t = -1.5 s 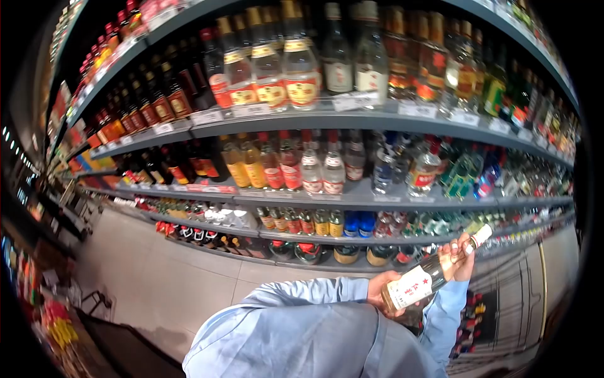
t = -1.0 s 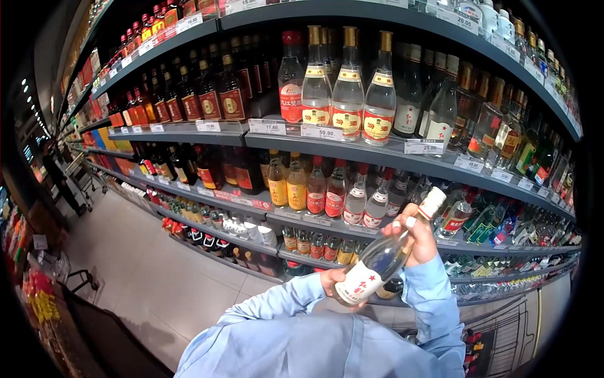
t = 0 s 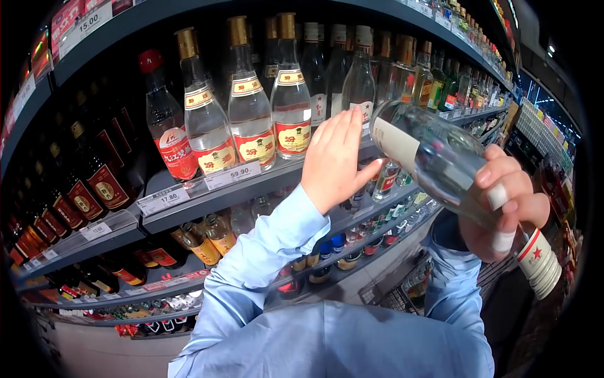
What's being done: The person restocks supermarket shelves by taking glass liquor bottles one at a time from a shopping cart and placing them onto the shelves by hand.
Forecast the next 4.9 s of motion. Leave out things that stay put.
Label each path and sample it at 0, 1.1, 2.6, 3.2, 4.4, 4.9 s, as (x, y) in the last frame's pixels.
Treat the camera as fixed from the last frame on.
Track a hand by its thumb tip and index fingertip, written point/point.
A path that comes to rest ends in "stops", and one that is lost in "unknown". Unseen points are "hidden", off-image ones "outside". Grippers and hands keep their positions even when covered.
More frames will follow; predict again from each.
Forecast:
clear bottle with white cap and red-star white label: (448, 175) (366, 86) (329, 99) (332, 102) (331, 102) (326, 95)
left hand: (376, 160)/(360, 108) (354, 121)/(346, 80) (314, 136)/(319, 114) (314, 147)/(316, 124) (313, 150)/(314, 125) (337, 151)/(342, 127)
right hand: (510, 220)/(506, 214) (374, 62)/(376, 61) (325, 52)/(328, 47) (326, 54)/(349, 23) (326, 53)/(338, 33) (392, 75)/(401, 61)

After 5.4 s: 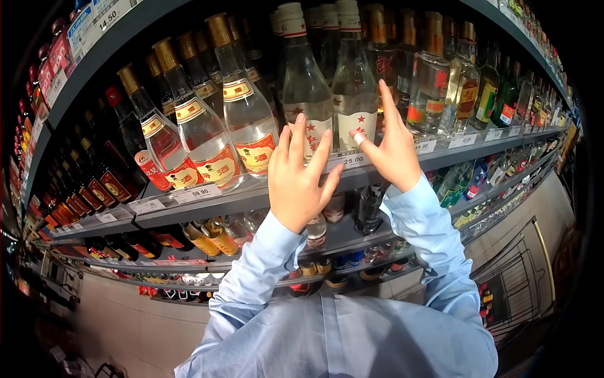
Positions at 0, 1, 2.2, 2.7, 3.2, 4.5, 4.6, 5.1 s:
left hand: (334, 165)/(331, 133) (331, 166)/(329, 136) (345, 305)/(347, 297) (358, 340)/(365, 336) (399, 349)/(400, 347) (429, 375)/(436, 370) (429, 377)/(436, 373) outside/(430, 377)
right hand: (360, 134)/(386, 83) (356, 139)/(383, 85) (360, 309)/(361, 296) (362, 350)/(361, 340) (412, 361)/(409, 349) (433, 369)/(438, 355) (435, 372)/(437, 358) (428, 376)/(430, 361)

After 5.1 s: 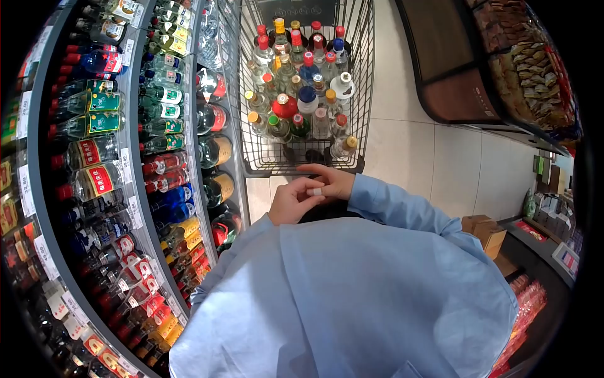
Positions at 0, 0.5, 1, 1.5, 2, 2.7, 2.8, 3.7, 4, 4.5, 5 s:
clear bottle with gold cap and red character: (343, 148) (343, 146) (338, 147) (331, 146) (251, 166) (189, 288) (185, 297) hidden hidden hidden (24, 273)
left hand: (319, 199)/(321, 187) (328, 167)/(315, 139) (315, 167)/(309, 153) (326, 171)/(312, 133) (256, 222)/(255, 175) (205, 335)/(187, 294) (207, 336)/(178, 304) unknown
right hand: (312, 196)/(300, 169) (340, 145)/(345, 122) (345, 144)/(345, 142) (340, 144)/(340, 140) (184, 148)/(177, 123) (146, 323)/(139, 315) (149, 337)/(141, 330) unknown

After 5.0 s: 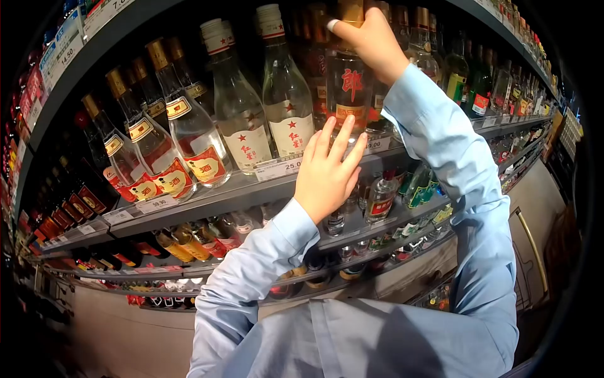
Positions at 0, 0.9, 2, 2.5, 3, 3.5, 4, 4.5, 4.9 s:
clear bottle with gold cap and red character: (350, 83) (344, 81) (340, 91) stops
clear bottle with red cap and yellow-red label: (418, 362) (418, 362) (418, 362) (418, 362) (418, 362) (418, 360) (416, 362) (429, 364) (436, 360)
left hand: (356, 169)/(367, 137) (356, 174)/(364, 139) (353, 212)/(358, 180) (319, 318)/(321, 310) (326, 350)/(331, 342) (378, 351)/(382, 345) (400, 354)/(403, 348) (399, 363)/(414, 346) (408, 371)/(428, 344)
right hand: (335, 17)/outside (329, 24)/outside (382, 181)/(380, 165) (368, 323)/(365, 318) (367, 357)/(372, 350) (425, 360)/(434, 354) (423, 364)/(426, 361) (443, 368)/(447, 365) (468, 360)/(472, 358)

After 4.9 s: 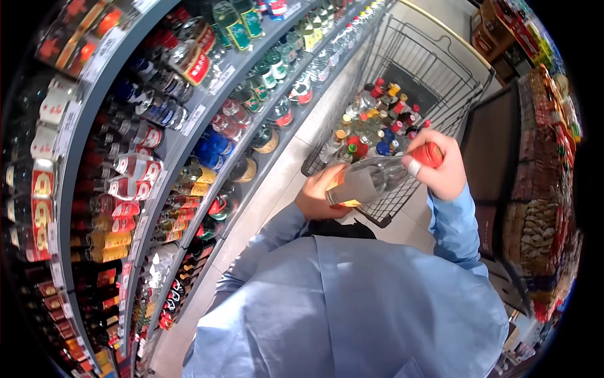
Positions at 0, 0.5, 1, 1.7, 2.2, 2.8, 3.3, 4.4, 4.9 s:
clear bottle with red cap and yellow-red label: (375, 178) (253, 201) (190, 266) (148, 309) (190, 286) (246, 203) (302, 122) (248, 154) (179, 193)
left hand: (349, 209)/(345, 164) (244, 227)/(284, 209) (188, 251)/(226, 241) (157, 285)/(166, 269) (184, 258)/(208, 250) (217, 205)/(237, 197) (250, 148)/(265, 146) (218, 180)/(228, 175) (151, 238)/(174, 198)
right hand: (405, 161)/(413, 155) (257, 113)/(254, 115) (162, 179)/(171, 185) (130, 280)/(135, 280) (184, 258)/(187, 255) (269, 136)/(273, 148) (336, 70)/(335, 80) (275, 89)/(278, 103) (218, 81)/(220, 97)

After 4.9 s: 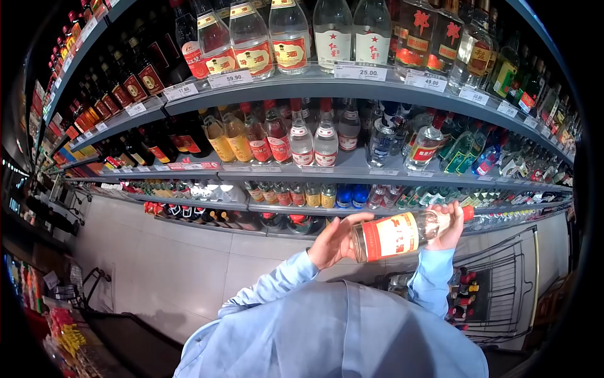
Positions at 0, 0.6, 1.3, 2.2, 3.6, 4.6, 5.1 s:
clear bottle with red cap and yellow-red label: (406, 232) (335, 220) (271, 217) (256, 225) (445, 319) (441, 344) (429, 338)
left hand: (334, 215)/(367, 214) (261, 205)/(308, 201) (215, 205)/(261, 201) (216, 223)/(258, 225) (420, 277)/(429, 301) (424, 314)/(424, 321) (396, 296)/(395, 298)
right hand: (459, 202)/(452, 211) (396, 182)/(389, 193) (337, 172)/(329, 185) (308, 184)/(301, 197) (489, 322)/(482, 325) (466, 345)/(462, 347) (440, 330)/(438, 333)

